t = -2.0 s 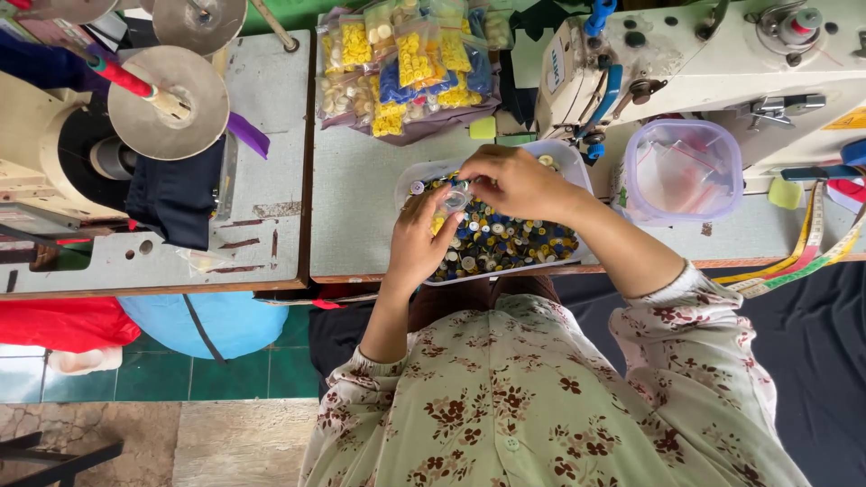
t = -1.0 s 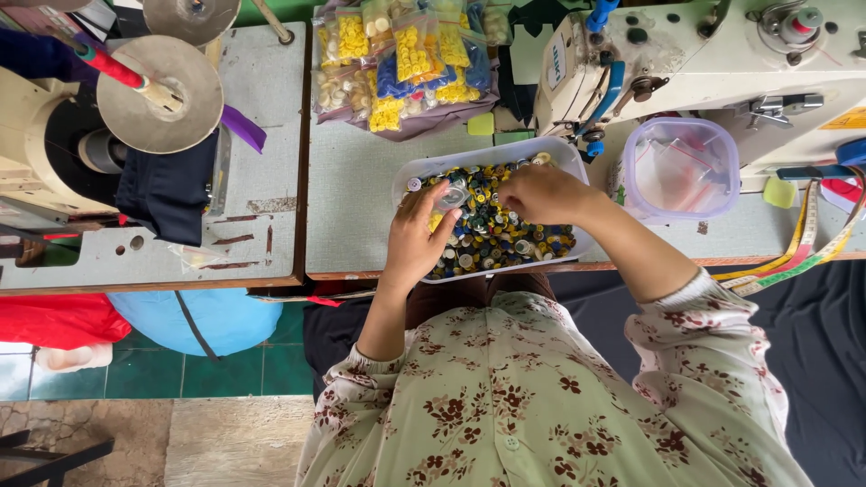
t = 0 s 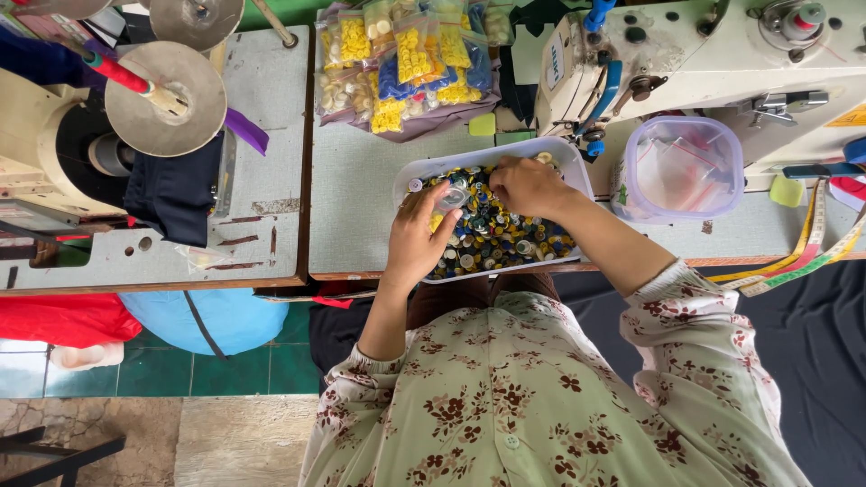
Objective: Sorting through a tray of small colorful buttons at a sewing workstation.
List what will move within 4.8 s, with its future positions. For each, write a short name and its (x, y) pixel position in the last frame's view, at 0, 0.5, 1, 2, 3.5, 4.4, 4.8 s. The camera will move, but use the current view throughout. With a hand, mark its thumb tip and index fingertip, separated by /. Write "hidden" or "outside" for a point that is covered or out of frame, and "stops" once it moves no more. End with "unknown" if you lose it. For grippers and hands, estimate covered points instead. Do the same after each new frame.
right hand: (497, 193)/(497, 195) (497, 190)/(496, 191) (473, 182)/(463, 187) (505, 209)/(497, 210) (514, 208)/(507, 209) (499, 220)/(493, 217) (493, 200)/(486, 202)

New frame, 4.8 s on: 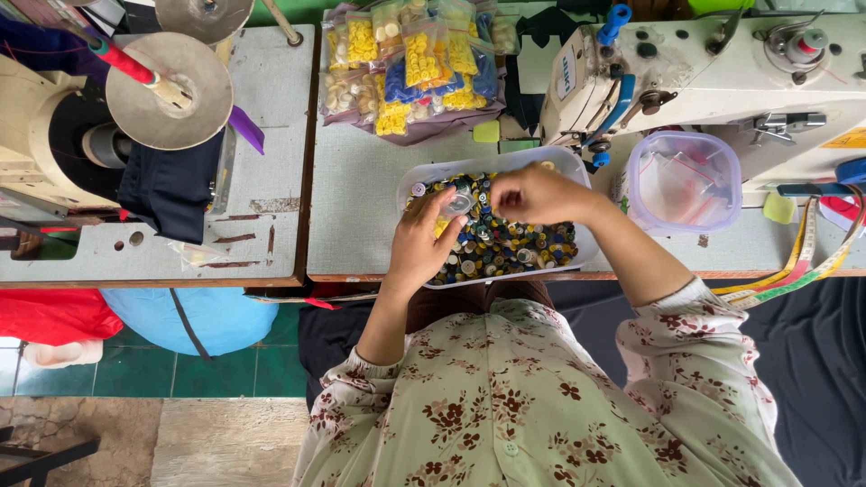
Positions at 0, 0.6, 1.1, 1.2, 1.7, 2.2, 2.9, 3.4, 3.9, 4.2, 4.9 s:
right hand: (497, 207)/(490, 209) (498, 180)/(487, 184) (513, 240)/(519, 233) (499, 246)/(505, 236) (509, 171)/(495, 166) (502, 194)/(485, 189) (474, 203)/(476, 200) (496, 230)/(489, 240) (493, 230)/(490, 231) (479, 198)/(477, 203) (478, 229)/(479, 231)

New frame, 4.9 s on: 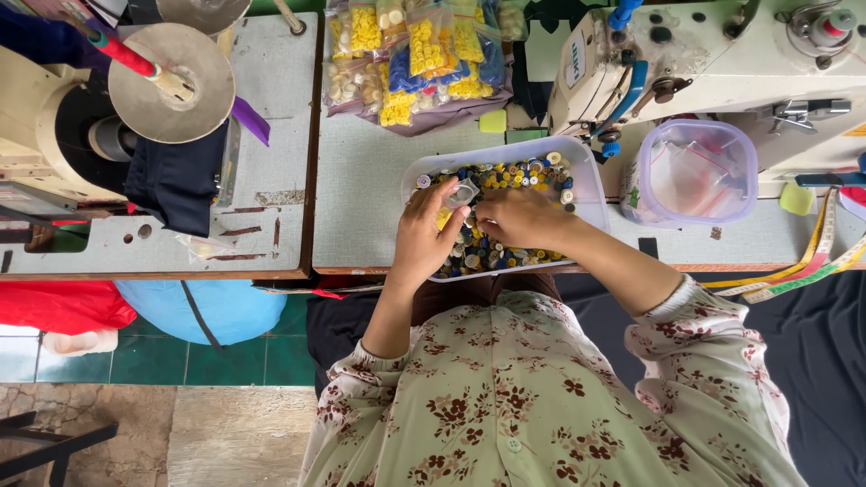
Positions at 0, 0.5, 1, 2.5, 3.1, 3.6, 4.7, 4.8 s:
right hand: (483, 223)/(484, 224) (480, 208)/(479, 216) (478, 187)/(475, 190) (536, 181)/(520, 187) (506, 194)/(505, 195) (482, 164)/(473, 167) (502, 174)/(494, 185) (529, 206)/(524, 222)

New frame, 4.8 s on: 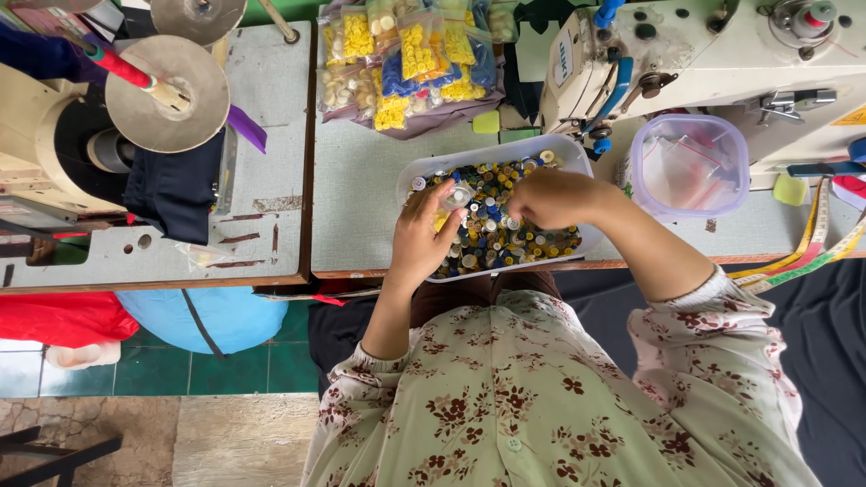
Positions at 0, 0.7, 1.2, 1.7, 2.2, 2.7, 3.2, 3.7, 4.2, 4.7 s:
right hand: (524, 206)/(519, 222) (513, 214)/(516, 209) (523, 219)/(522, 218) (530, 227)/(526, 231) (526, 211)/(528, 210) (466, 193)/(465, 202) (522, 189)/(518, 187) (508, 203)/(506, 201) (513, 203)/(513, 199) (531, 212)/(527, 215)

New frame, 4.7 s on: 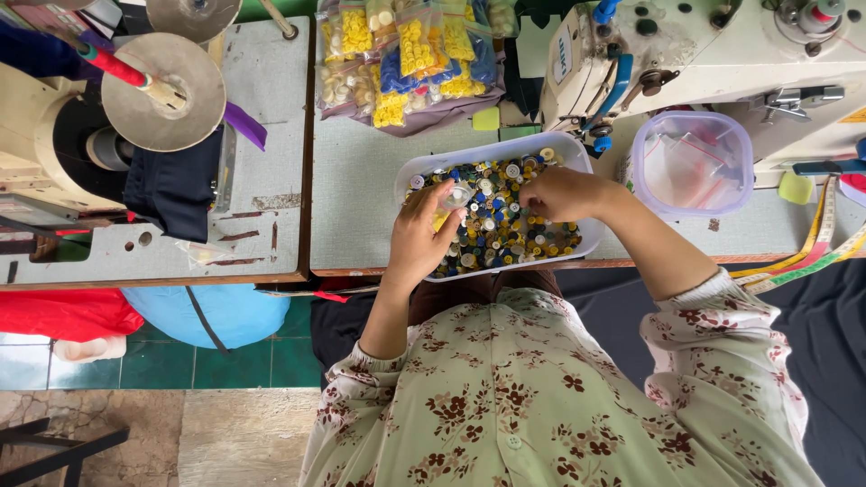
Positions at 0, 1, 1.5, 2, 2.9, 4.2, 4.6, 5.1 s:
right hand: (532, 209)/(527, 211) (525, 194)/(522, 192) (527, 194)/(523, 196) (525, 211)/(521, 208) (500, 243)/(480, 250) (487, 216)/(483, 209) (487, 215)/(480, 202) (493, 216)/(489, 219)

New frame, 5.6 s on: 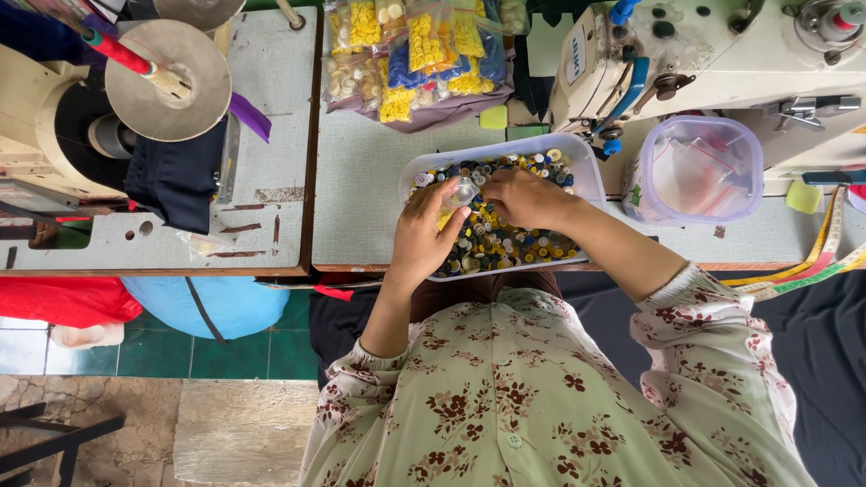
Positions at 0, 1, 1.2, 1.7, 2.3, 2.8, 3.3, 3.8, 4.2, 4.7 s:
right hand: (490, 197)/(481, 199) (475, 205)/(480, 202) (479, 202)/(484, 200) (495, 203)/(489, 203) (468, 193)/(456, 198) (469, 234)/(467, 231) (481, 185)/(470, 184) (488, 229)/(465, 222) (512, 181)/(504, 188) (488, 215)/(482, 207)

